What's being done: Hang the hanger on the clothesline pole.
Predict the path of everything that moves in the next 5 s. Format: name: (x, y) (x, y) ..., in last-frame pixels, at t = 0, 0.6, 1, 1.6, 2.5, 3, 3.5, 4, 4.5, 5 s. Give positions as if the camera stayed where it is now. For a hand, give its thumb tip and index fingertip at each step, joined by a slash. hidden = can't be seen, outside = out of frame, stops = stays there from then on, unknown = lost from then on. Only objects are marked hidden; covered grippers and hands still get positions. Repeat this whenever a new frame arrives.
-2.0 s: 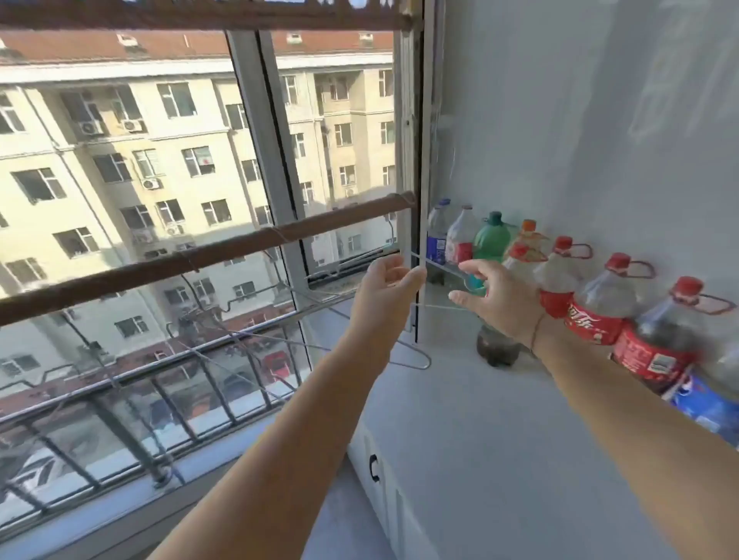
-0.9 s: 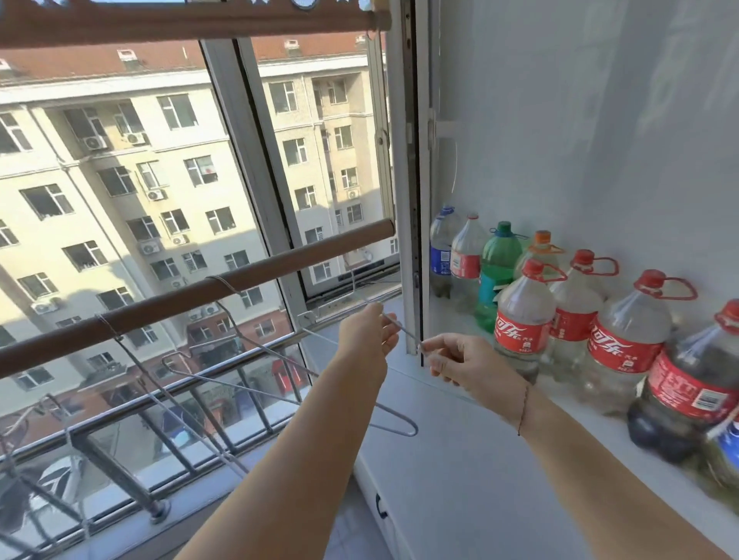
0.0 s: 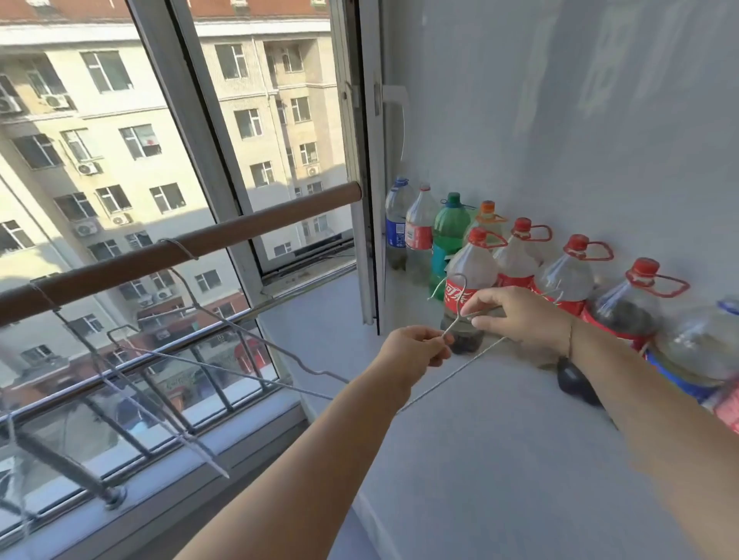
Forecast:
white wire hanger: (462, 346) (393, 292) (341, 285) (284, 321) stops
gray wire hanger: (231, 352) (231, 352) (231, 352) (228, 357) (277, 420) (304, 436) (290, 386) (275, 335) (279, 334) (237, 344)
pinkish wire hanger: (144, 404) (144, 404) (144, 404) (144, 404) (144, 404) (144, 404) (144, 404) (144, 404) (144, 404) (102, 400)
left hand: (441, 338)/(454, 340) (400, 249)/(413, 269) (286, 233)/(303, 231) (215, 302)/(207, 307) (285, 380)/(287, 363) (273, 405)/(279, 396) (292, 321)/(306, 335) (256, 253)/(268, 267) (250, 265)/(261, 281) (40, 399)/(68, 398)
right hand: (470, 322)/(460, 312) (405, 260)/(393, 265) (347, 243)/(339, 247) (296, 328)/(298, 312) (303, 356)/(301, 338) (320, 394)/(322, 395) (286, 352)/(270, 351) (259, 300)/(239, 301) (297, 302)/(303, 276) (36, 475)/(67, 441)

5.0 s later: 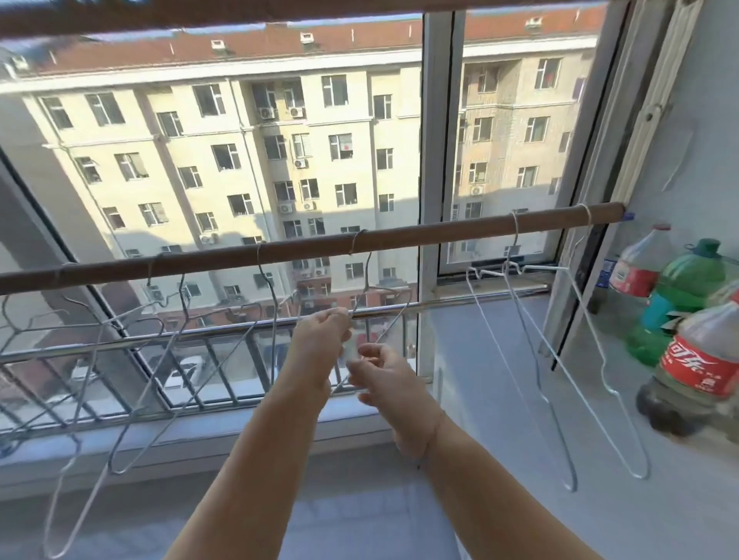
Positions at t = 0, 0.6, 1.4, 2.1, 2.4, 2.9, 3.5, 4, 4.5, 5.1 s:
pinkish wire hanger: (364, 329) (358, 308) (389, 383) (475, 322) (454, 315) (440, 296) hidden hidden hidden hidden
silver wire hanger: (173, 369) (173, 369) (173, 369) (173, 369) (173, 369) (173, 369) (181, 366) (201, 337) (201, 404) (177, 437)
left hand: (346, 312)/(359, 318) (381, 263)/(380, 265) (384, 344)/(391, 343) (492, 305)/(498, 322) (467, 300)/(474, 313) (254, 295)/(258, 281) (179, 332)/(187, 343) (218, 306)/(217, 306) (198, 395)/(205, 392) (185, 361)/(171, 374)
right hand: (343, 361)/(350, 348) (372, 296)/(357, 299) (441, 392)/(432, 405) (511, 344)/(488, 329) (502, 345)/(482, 326) (342, 333)/(328, 298) (156, 383)/(181, 363) (189, 322)/(188, 324) (226, 389)/(234, 357) (231, 425)/(207, 423)

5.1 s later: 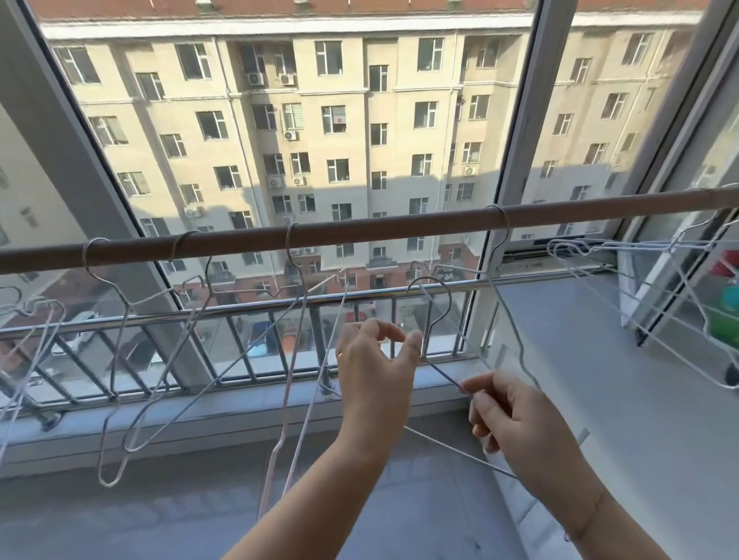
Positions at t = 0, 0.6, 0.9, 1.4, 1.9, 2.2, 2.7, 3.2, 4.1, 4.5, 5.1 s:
silver wire hanger: (427, 404) (476, 347) (468, 312) (433, 329) stops
silver wire hanger: (196, 352) (196, 352) (196, 352) (196, 352) (196, 352) (193, 350) (242, 320) (269, 402) (277, 361) (314, 345) (308, 336)
left hand: (421, 328)/(408, 341) (492, 302)/(490, 330) (467, 263)/(474, 288) (393, 282)/(398, 300) (150, 297)/(167, 289) (191, 319)/(204, 327) (245, 285)/(243, 293) (236, 388)/(247, 387) (264, 295)/(270, 314) (286, 292)/(291, 312) (85, 328)/(87, 331)
right hand: (476, 393)/(459, 390) (525, 370)/(490, 330) (498, 312)/(467, 278) (463, 330)/(459, 301) (201, 368)/(193, 320) (153, 392)/(185, 361) (208, 330)/(196, 328) (278, 384)/(290, 351) (254, 327)/(230, 320) (282, 323)/(268, 320) (213, 339)/(224, 292)

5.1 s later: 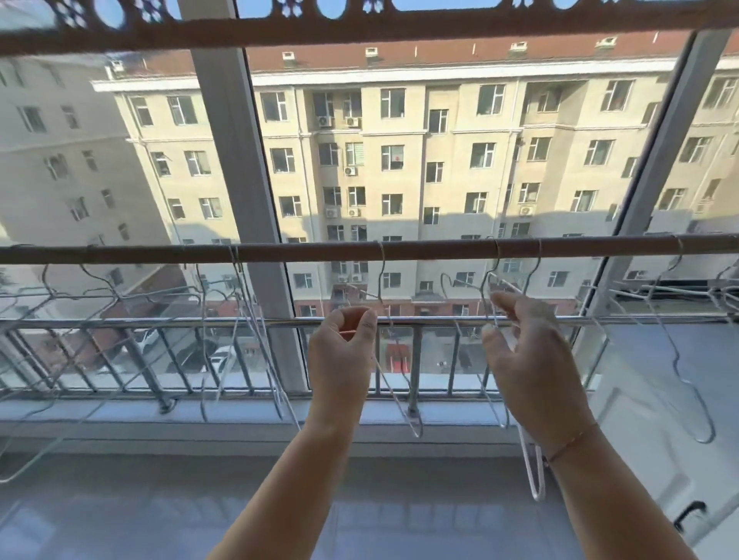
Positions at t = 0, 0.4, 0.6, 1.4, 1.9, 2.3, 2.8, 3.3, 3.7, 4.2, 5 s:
gray wire hanger with dark hook: hidden hidden (239, 369) (214, 371) (237, 375) (235, 369) (269, 342) (275, 348) (287, 336) (298, 353) (314, 447)
pale pink wire hanger: hidden hidden (155, 383) (83, 398) (131, 406) (133, 400) (126, 376) (78, 350) stops
left hand: (372, 307)/(378, 309) (238, 308)/(239, 302) (216, 321)/(211, 315) (219, 330)/(214, 341) (233, 334)/(230, 337) (232, 330)/(224, 336) (217, 331)/(217, 336) (231, 309)/(237, 298) (283, 312)/(294, 310) (281, 357)/(293, 347) (283, 378)/(280, 374)
right hand: (486, 324)/(489, 287) (272, 354)/(269, 340) (237, 359)/(233, 363) (203, 349)/(202, 359) (230, 345)/(224, 347) (218, 336)/(213, 346) (264, 322)/(249, 329) (267, 351)/(272, 334) (259, 351)/(264, 339) (302, 366)/(307, 354) (337, 473)/(312, 465)

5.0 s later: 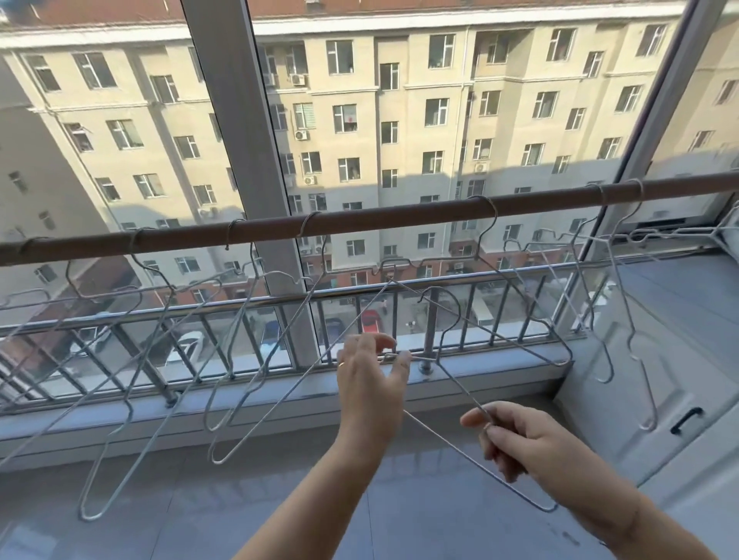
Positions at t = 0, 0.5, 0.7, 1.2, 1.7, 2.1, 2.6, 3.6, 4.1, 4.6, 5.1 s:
gray wire hanger with dark hook: (445, 410) (480, 328) (459, 314) (438, 306) (438, 306) (438, 306) (438, 306) (438, 306) (438, 306) (438, 306) hidden
pale pink wire hanger: (300, 346) (300, 346) (300, 346) (300, 346) (302, 341) (316, 355) (338, 432) (415, 355) (404, 348) (390, 321) (390, 321)
left hand: (404, 347)/(398, 343) (470, 280)/(474, 291) (454, 263)/(459, 279) (301, 268)/(301, 259) (319, 283)/(325, 288) (342, 313)/(347, 313) (333, 401)/(342, 404) (387, 260)/(392, 272) (386, 268)/(390, 279) (249, 298)/(259, 299) (273, 291)/(277, 296)
right hand: (487, 430)/(462, 426) (488, 338)/(460, 330) (469, 314)/(446, 307) (446, 311)/(450, 274) (301, 336)/(296, 335) (346, 336)/(338, 340) (365, 414)/(361, 389) (391, 321)/(368, 309) (392, 333)/(373, 326) (372, 330)/(367, 285) (281, 343)/(264, 346)

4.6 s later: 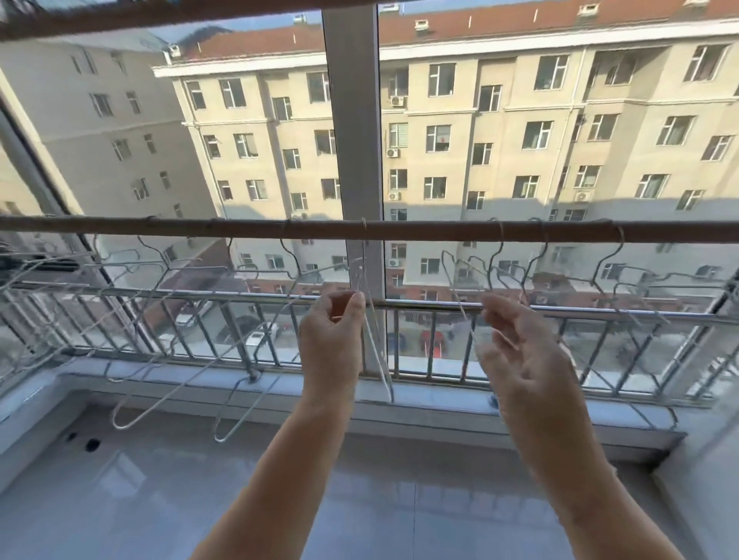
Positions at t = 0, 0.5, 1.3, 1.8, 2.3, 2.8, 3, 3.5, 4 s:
white wire hanger with dark hook: (372, 329) (363, 320) (373, 383) (401, 385) (433, 333) (448, 330) (416, 318) hidden hidden
left hand: (357, 290)/(366, 292) (373, 289)/(377, 294) (361, 366)/(370, 370) (385, 327)/(381, 339) (450, 282)/(453, 295) (446, 288)/(448, 293) (354, 268)/(359, 264) (181, 293)/(194, 287) (203, 283)/(212, 289)
right hand: (473, 336)/(474, 292) (373, 337)/(358, 337) (406, 354)/(407, 334) (421, 372)/(404, 378) (448, 299)/(428, 312) (458, 330)/(479, 314) (404, 320)/(427, 283) (165, 340)/(178, 303) (167, 318)/(161, 309)

